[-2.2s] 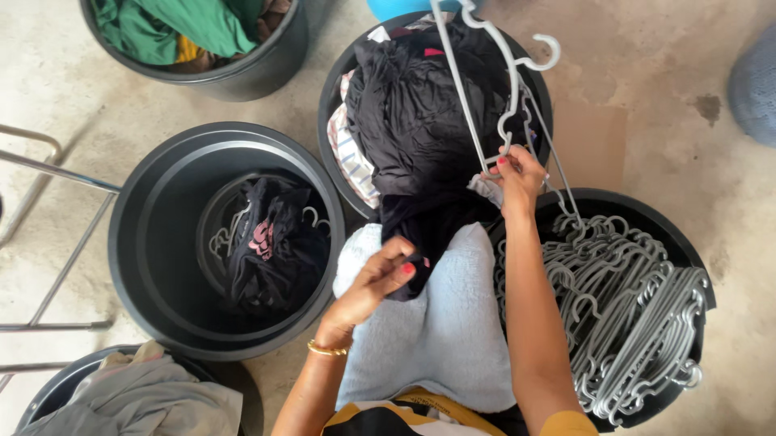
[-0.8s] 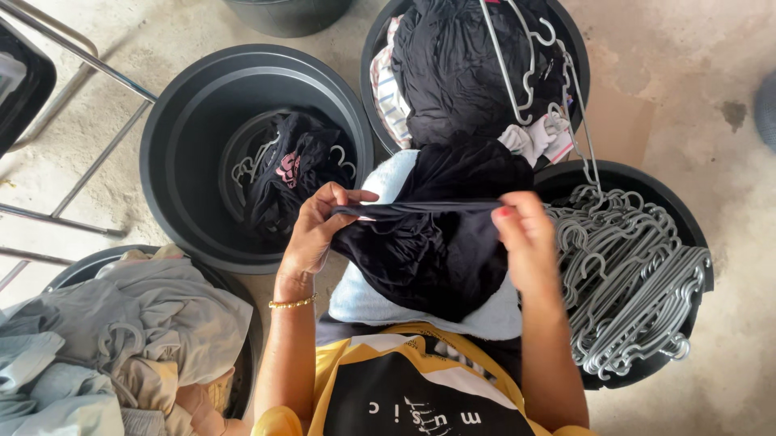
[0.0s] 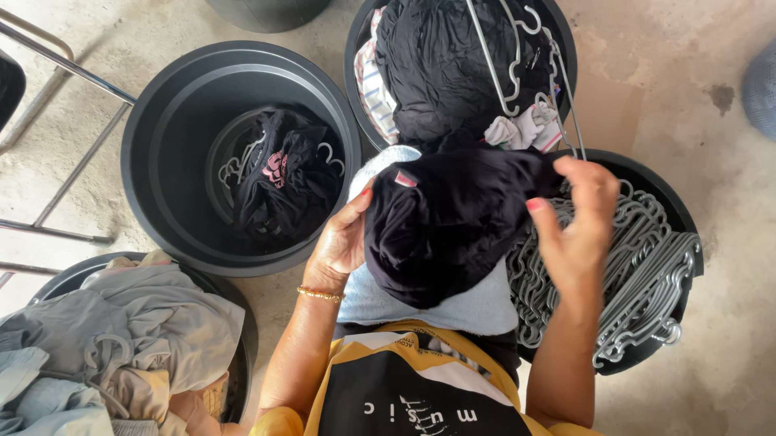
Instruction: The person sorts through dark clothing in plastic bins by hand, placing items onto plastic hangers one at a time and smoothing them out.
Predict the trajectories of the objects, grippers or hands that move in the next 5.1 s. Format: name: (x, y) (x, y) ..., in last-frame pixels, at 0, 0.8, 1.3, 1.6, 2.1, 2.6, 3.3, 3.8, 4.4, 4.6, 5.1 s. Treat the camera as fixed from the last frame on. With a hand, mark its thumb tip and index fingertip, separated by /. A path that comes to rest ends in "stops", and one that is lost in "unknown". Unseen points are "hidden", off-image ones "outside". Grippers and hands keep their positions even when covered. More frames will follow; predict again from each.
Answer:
black camisole: (446, 220) (443, 210) (457, 211) (436, 211) (470, 232) (439, 211) (439, 214) (438, 215) (431, 227) (423, 227) (434, 221)
left hand: (365, 191)/(391, 175) (385, 180)/(373, 143) (390, 191)/(387, 189) (397, 195)/(383, 176) (392, 215)/(390, 204) (433, 236)/(445, 205) (470, 229)/(481, 230) (326, 129)/(350, 137) (341, 170)/(351, 138) (309, 157)/(325, 149) (264, 135)/(253, 103)
right hand: (539, 203)/(561, 173) (522, 172)/(535, 154) (552, 212)/(559, 203) (475, 242)/(472, 229) (582, 225)/(582, 198) (480, 233)/(468, 212) (521, 203)/(533, 193) (494, 275)/(484, 270) (473, 256)/(480, 220) (476, 214)/(482, 203) (634, 189)/(653, 177)

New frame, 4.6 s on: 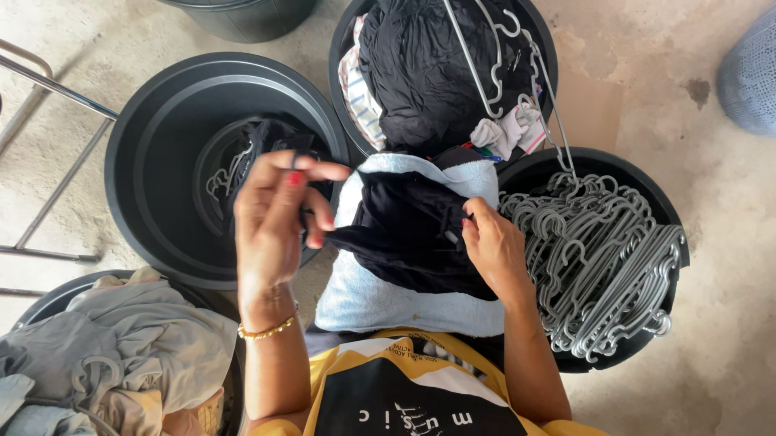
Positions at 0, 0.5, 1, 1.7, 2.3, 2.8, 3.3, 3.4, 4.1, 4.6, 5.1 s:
black camisole: (410, 233) (419, 227) (438, 217) (437, 201) (425, 217) (432, 223) (430, 219) (430, 216) (439, 220) (448, 226) (441, 222)
gray plastic hanger: (480, 46) (480, 46) (480, 46) (481, 29) (478, 143) (480, 163) (472, 159) (457, 135) (414, 102) (453, 166) (444, 137)
left hand: (291, 167)/(307, 158) (242, 148)/(231, 116) (415, 171)/(422, 156) (413, 165)/(418, 154) (345, 163)/(354, 150) (355, 187)/(326, 147) (329, 195)/(346, 199) (309, 193)/(328, 196) (256, 193)/(279, 194) (302, 196)/(317, 200) (288, 185)/(305, 193)
right hand: (463, 216)/(468, 206) (614, 187)/(632, 176) (499, 126)/(507, 105) (493, 96)/(503, 91) (592, 181)/(588, 166) (604, 189)/(601, 179) (611, 153)/(625, 131) (552, 150)/(546, 146) (673, 167)/(675, 147) (636, 158)/(627, 138) (577, 180)/(585, 165)

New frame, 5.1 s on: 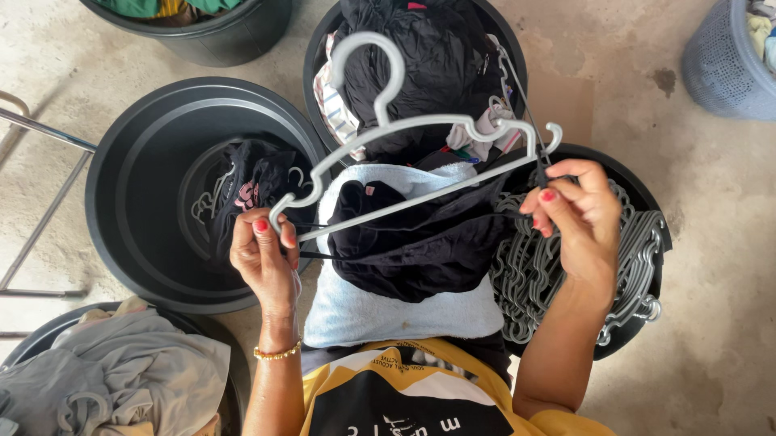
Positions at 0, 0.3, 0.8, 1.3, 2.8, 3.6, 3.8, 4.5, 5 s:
black camisole: (415, 242) (415, 243) (413, 242) (412, 242) (423, 231) (404, 236) (392, 238) (242, 225) (259, 221)
gray plastic hanger: (406, 160) (409, 201) (398, 196) (417, 201) (457, 147) (374, 161) (362, 168) (196, 207) (222, 206)
left hand: (259, 218)/(278, 223) (261, 222)/(280, 229) (250, 217)/(266, 223) (264, 217)/(281, 220) (326, 210)/(303, 171) (248, 252)/(262, 254) (243, 262)/(257, 263) (165, 286)/(185, 286) (221, 256)/(208, 256)
right hand: (545, 189)/(553, 174) (538, 186)/(533, 182) (531, 195)/(534, 187) (566, 185)/(568, 163) (534, 180)/(532, 180) (417, 263)/(461, 189) (404, 238)/(409, 214) (236, 209)/(222, 186) (235, 205)/(224, 166)

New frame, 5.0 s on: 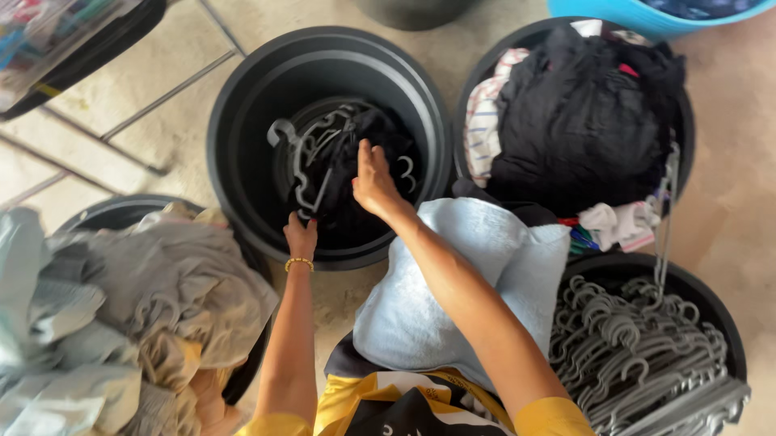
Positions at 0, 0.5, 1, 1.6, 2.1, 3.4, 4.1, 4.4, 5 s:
bunch of gray hangers: (630, 354) (630, 354) (630, 354) (630, 354) (630, 354) (630, 354) (636, 331) (660, 357) (694, 324)
left hand: (308, 211)/(296, 204) (454, 250)/(450, 222) (597, 307)/(625, 283) (608, 334)/(599, 324) (611, 335)/(602, 326) (609, 324)/(606, 317) (608, 322)/(605, 315) (609, 322)/(607, 316) (653, 371)/(640, 351)
right hand: (354, 177)/(363, 136) (447, 234)/(440, 217) (558, 340)/(560, 329) (638, 366)/(673, 375) (648, 361)/(662, 366) (670, 370)/(667, 374) (600, 339)/(606, 345) (626, 359)/(632, 353) (635, 351)/(636, 347)

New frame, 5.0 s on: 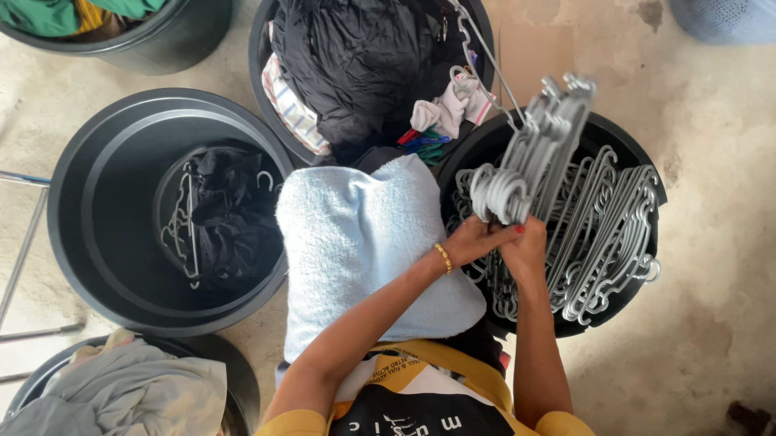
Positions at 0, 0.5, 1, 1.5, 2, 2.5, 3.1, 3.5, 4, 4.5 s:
gray plastic hanger: (485, 67) (485, 67) (485, 67) (485, 67) (485, 67) (485, 67) (485, 67) (485, 67) (480, 56) (459, 34)
bunch of gray hangers: (533, 170) (520, 215) (522, 229) (529, 204) (386, 55) (326, 8) outside (319, 6) stops
left hand: (518, 234)/(509, 221) (396, 258)/(394, 216) (400, 262)/(399, 224) (401, 266)/(402, 227) (398, 241)/(397, 204) (399, 230)/(398, 194) (399, 233)/(399, 195) (402, 236)/(403, 199) stops
right hand: (499, 225)/(499, 220) (506, 249)/(514, 248) (491, 255)/(506, 247) (503, 235)/(512, 233) (394, 129)/(397, 115) (372, 47)/(363, 49) (372, 30)/(346, 3) (422, 88)/(422, 57) (507, 115)/(512, 112) (480, 81)/(481, 56)

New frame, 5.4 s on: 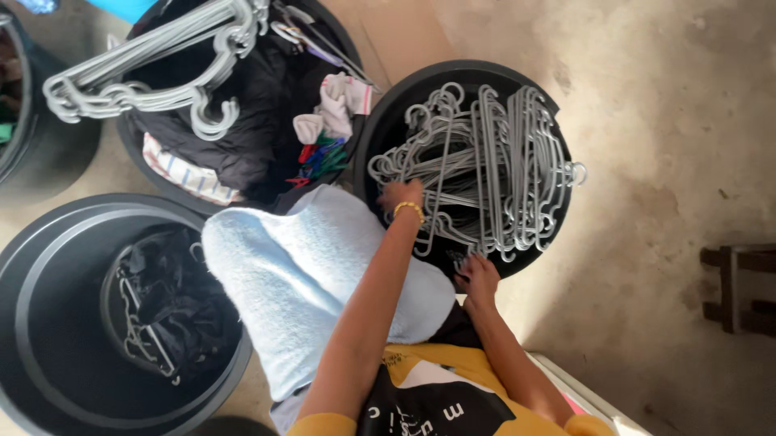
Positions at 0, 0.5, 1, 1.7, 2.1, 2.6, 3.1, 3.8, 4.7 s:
black tub of hangers: (463, 172) (460, 180) (464, 160) (469, 122) (478, 129) stops
left hand: (417, 182)/(395, 190) (373, 197)/(355, 216) (381, 199)/(359, 197) (414, 175)/(397, 167) (337, 283)/(329, 253) (251, 368)/(249, 346) (249, 293)/(230, 270) (264, 309)/(237, 282) (283, 208)/(270, 203)
right hand: (472, 254)/(467, 253) (506, 270)/(507, 283) (499, 247)/(497, 248) (501, 229)/(493, 221) (435, 296)/(442, 300) (449, 336)/(447, 334) (384, 236)/(380, 223) (350, 288)/(341, 263) (331, 263)/(320, 232)

